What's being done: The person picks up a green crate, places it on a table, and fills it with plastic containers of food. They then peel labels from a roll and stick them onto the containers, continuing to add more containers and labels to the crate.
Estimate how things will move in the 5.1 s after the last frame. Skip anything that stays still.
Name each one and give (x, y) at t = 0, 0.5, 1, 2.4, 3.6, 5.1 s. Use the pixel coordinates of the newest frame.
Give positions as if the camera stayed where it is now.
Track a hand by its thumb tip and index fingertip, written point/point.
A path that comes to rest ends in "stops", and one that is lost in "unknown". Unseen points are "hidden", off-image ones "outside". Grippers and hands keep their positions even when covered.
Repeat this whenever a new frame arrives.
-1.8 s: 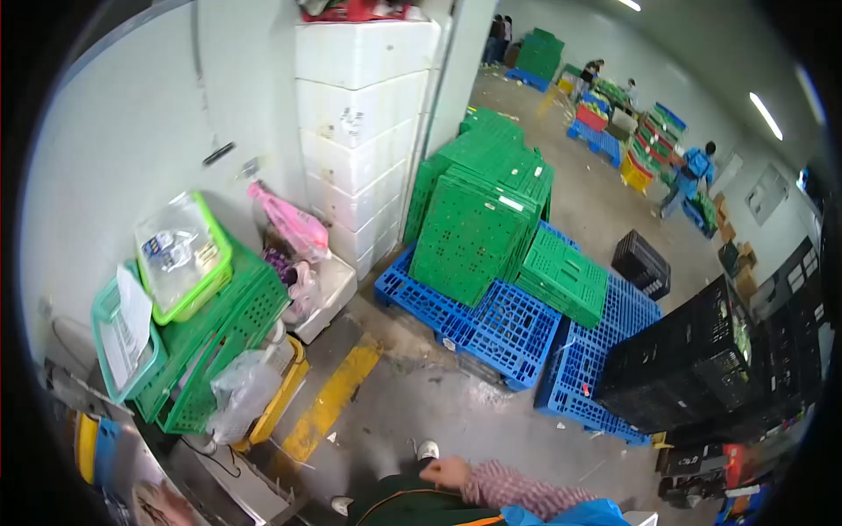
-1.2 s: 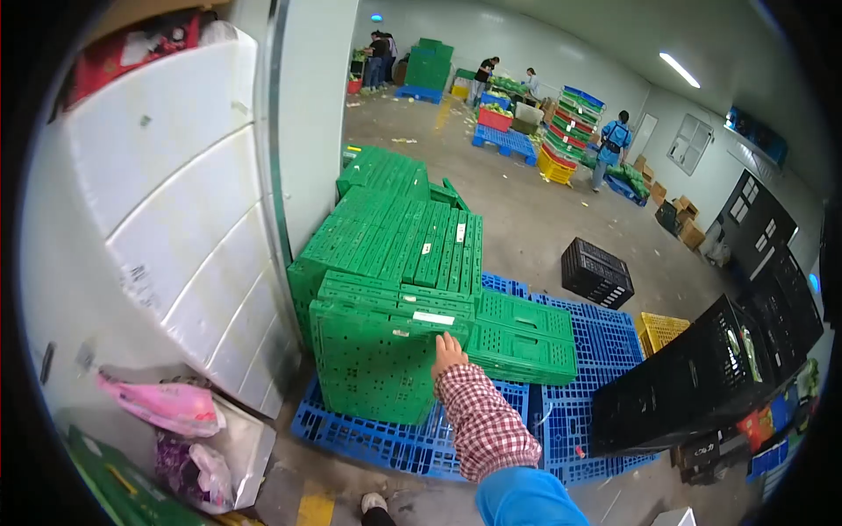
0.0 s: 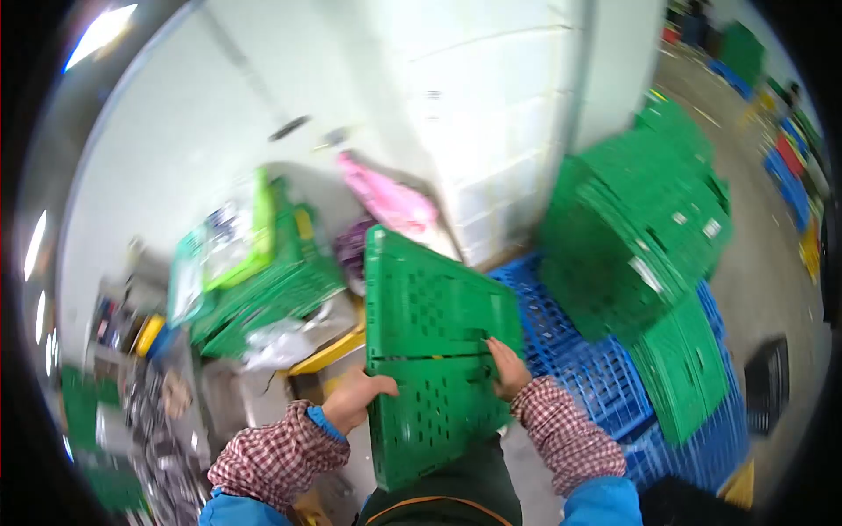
green folding crate: (441, 362) (255, 461) (183, 461) (148, 405) (178, 385) (178, 393)
clear clamshell of dark food: hidden hidden (163, 491) hidden hidden (187, 474)
clear clamshell of dark food: hidden hidden outside hidden hidden (221, 519)
left hand: (397, 385)/(405, 369) (223, 501)/(197, 481) (182, 461)/(172, 453) (170, 461)/(165, 450) (174, 424)/(171, 421) (212, 525)/outside
right hand: (493, 377)/(494, 344) (320, 482)/(299, 442) (198, 466)/(177, 432) (135, 350)/(140, 335) (195, 409)/(195, 406) (174, 475)/(169, 462)

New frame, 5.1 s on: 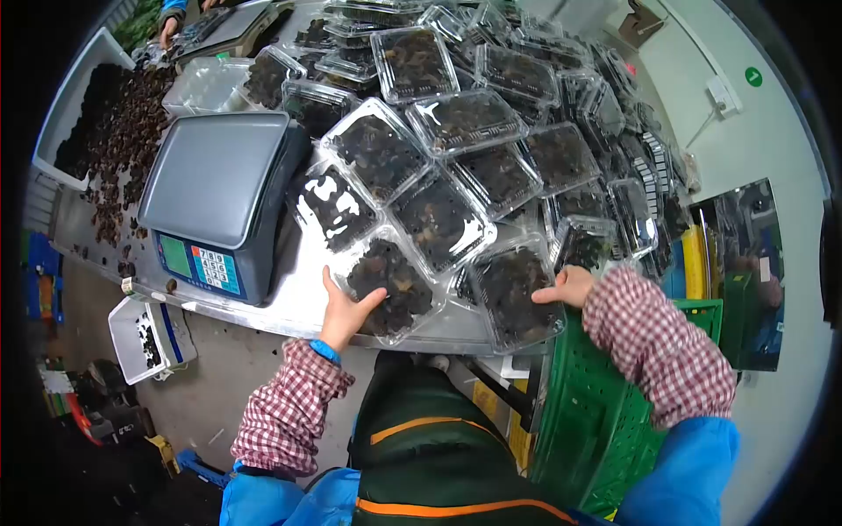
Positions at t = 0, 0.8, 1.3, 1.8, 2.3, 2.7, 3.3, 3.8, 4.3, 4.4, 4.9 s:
clear clamshell of dark food: (516, 292) (613, 320) (657, 332) stops
clear clamshell of dark food: (388, 287) (720, 377) (633, 397) (649, 377) stops
clear clamshell of dark food: (585, 246) (585, 246) (597, 238) (672, 423) (657, 421) (647, 420) stops
clear clamshell of dark food: (631, 217) (631, 217) (631, 217) (637, 214) (713, 306) (639, 472) (628, 461) stops
clear clamshell of dark food: (559, 158) (559, 158) (559, 158) (559, 158) (559, 158) (543, 154) (684, 316) (624, 343) stops
clear clamshell of dark food: hidden hidden hidden hidden (584, 218) (584, 218) (579, 227) (576, 233) (682, 370) (637, 401) (619, 393)
clear clamshell of dark food: hidden (516, 280) (516, 280) (516, 280) (516, 280) (516, 280) (516, 280) (516, 280) (516, 280) (522, 281) (723, 248)
left hand: (381, 295)/(336, 278) (731, 374)/(729, 340) (613, 221)/(599, 201) (640, 248)/(674, 236) (719, 306)/(737, 309) (553, 156)/(546, 114) (734, 304)/(731, 275) (582, 231)/(557, 203) (592, 270)/(610, 223) (521, 280)/(534, 245) (718, 247)/(711, 218)
right hand: (536, 298)/(564, 289) (728, 412)/(724, 373) (654, 416)/(648, 411) (688, 432)/(683, 418) (746, 353)/(728, 325) (649, 482)/(650, 473) (719, 401)/(712, 366) (644, 380)/(656, 374) (701, 384)/(702, 365) (656, 419)/(659, 405) (687, 404)/(699, 377)

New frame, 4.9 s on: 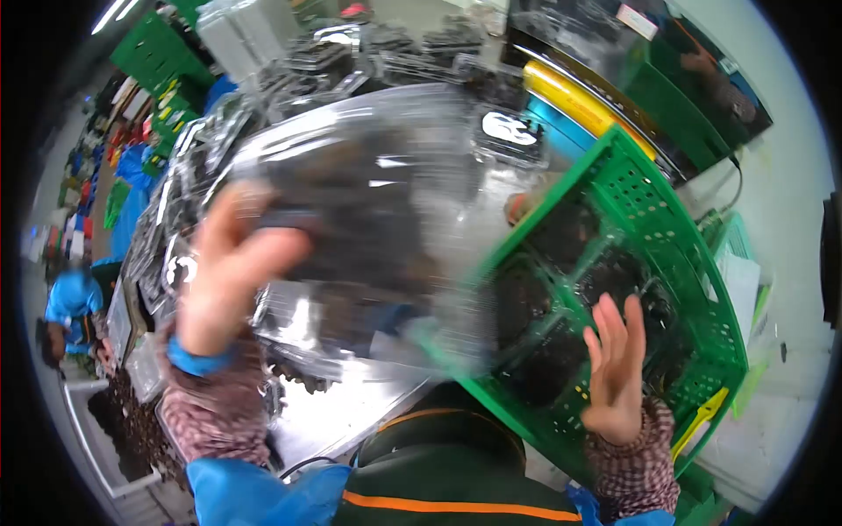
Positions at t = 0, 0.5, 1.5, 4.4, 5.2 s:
clear clamshell of dark food: (362, 224) (608, 404) (646, 388) hidden hidden
clear clamshell of dark food: (239, 283) (251, 282) (265, 288) hidden hidden
strip of green and white product labels: hidden hidden hidden outside (409, 503)
left hand: (325, 267)/(308, 217) (280, 314)/(238, 279) (279, 342)/(264, 271) outside (406, 489)/(375, 448)
right hand: (580, 409)/(631, 302) (612, 397)/(620, 390) (595, 464)/(635, 363) outside (666, 508)/(682, 470)

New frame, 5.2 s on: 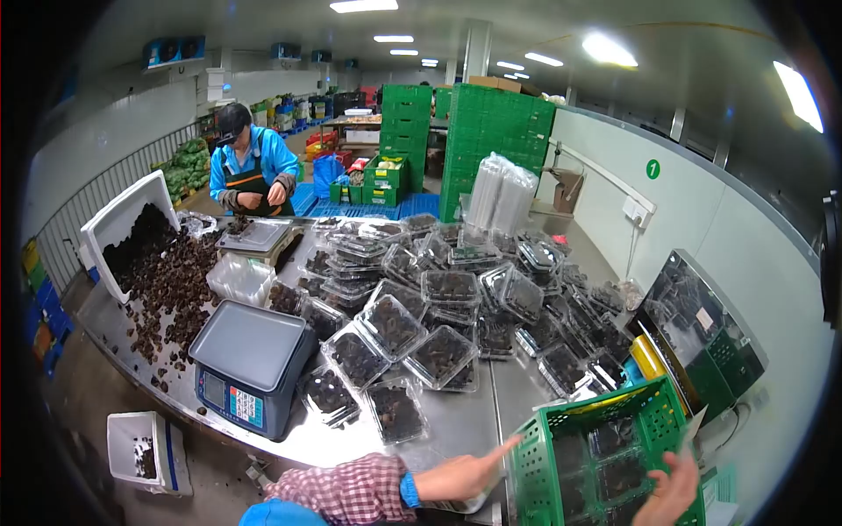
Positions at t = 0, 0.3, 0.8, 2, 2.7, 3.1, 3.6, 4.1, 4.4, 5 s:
strip of green and white product labels: (476, 493) (508, 431) (565, 397) (551, 460) (512, 464) (575, 473) (573, 461) (610, 487) (584, 502) (632, 500)
green and white product label: (691, 431) (690, 425) (688, 416) (616, 427) stops
green and white product label: hidden hidden hidden hidden hidden hidden hidden hidden (663, 457) (632, 472)
left hand: (490, 477)/(507, 434) (497, 451)/(523, 428) (563, 388)/(569, 378) (545, 463)/(552, 457) (514, 471)/(513, 443) (573, 484)/(580, 475) (556, 476)/(561, 442) (604, 484)/(610, 478) (574, 511)/(581, 499) (621, 513)/(616, 507)
right hand: (667, 472)/(672, 456) (544, 457)/(563, 421) (700, 422)/(701, 417) (557, 469)/(563, 457) (553, 455)/(564, 446) (580, 491)/(586, 469) (574, 499)/(594, 480) (604, 498)/(617, 482) (672, 457)/(672, 456) (659, 498)/(663, 486)

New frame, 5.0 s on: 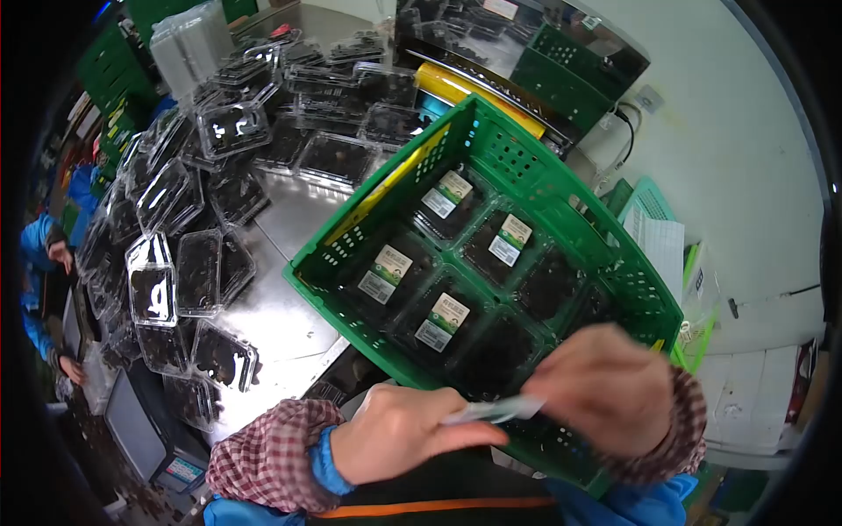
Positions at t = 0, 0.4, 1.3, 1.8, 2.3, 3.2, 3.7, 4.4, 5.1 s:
strip of green and white product labels: (489, 412) (444, 378) (409, 478) (497, 501) (553, 495) (493, 477) (381, 472) (337, 457) (304, 444)
green and white product label: hidden hidden hidden hidden (593, 399) (549, 390) stops
green and white product label: hidden hidden hidden hidden hidden (611, 334) (600, 320) stops
white gridded sticker sheet: (658, 250) (658, 250) (658, 250) (658, 250) (658, 250) (658, 250) (657, 253) (640, 246) hidden
left hand: (485, 432)/(473, 413) (441, 408)/(415, 314) (415, 497)/(381, 419) (476, 517)/(454, 510) (532, 522)/(538, 504) (475, 503)/(462, 473) (344, 489)/(327, 467) (324, 480)/(314, 459) (281, 439)/(288, 439)
right hand: (549, 398)/(542, 380) (552, 284)/(554, 267) (509, 359)/(510, 336) (630, 465)/(641, 442) (602, 390)/(600, 381) (616, 327)/(616, 318) (695, 269)/(692, 267) (641, 255)/(639, 250) (692, 238)/(686, 230)

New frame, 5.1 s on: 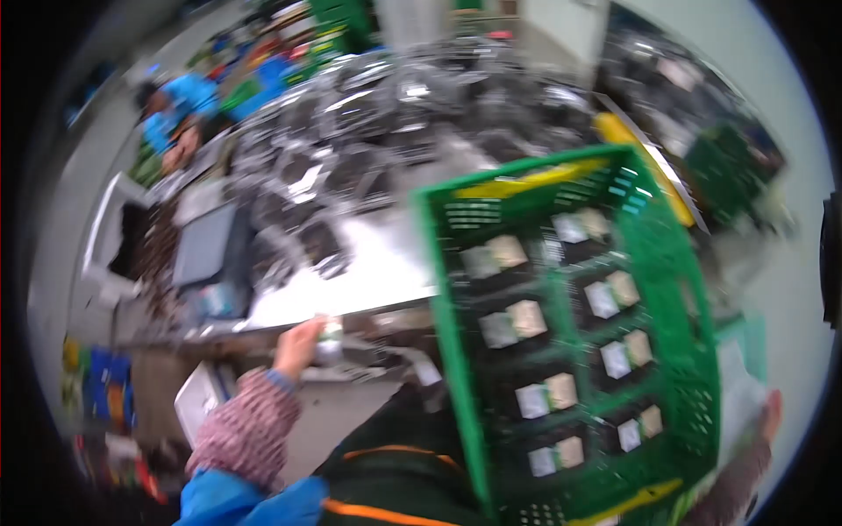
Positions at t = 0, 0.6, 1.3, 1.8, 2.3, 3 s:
strip of green and white product labels: (329, 342) (314, 327) hidden hidden hidden hidden
small strip of green stickers: hidden (349, 266) (310, 229) (375, 231) (392, 264) (415, 241)
left hand: (315, 323)/(320, 330) (301, 344)/(287, 334) (294, 244)/(323, 218) (372, 245)/(390, 222) (383, 275)/(396, 253) (401, 253)/(430, 202)
right hand: (769, 401)/(769, 392) (354, 282)/(359, 260) (315, 244)/(305, 224) (376, 250)/(369, 223) (507, 245)/(513, 248) (423, 259)/(423, 239)

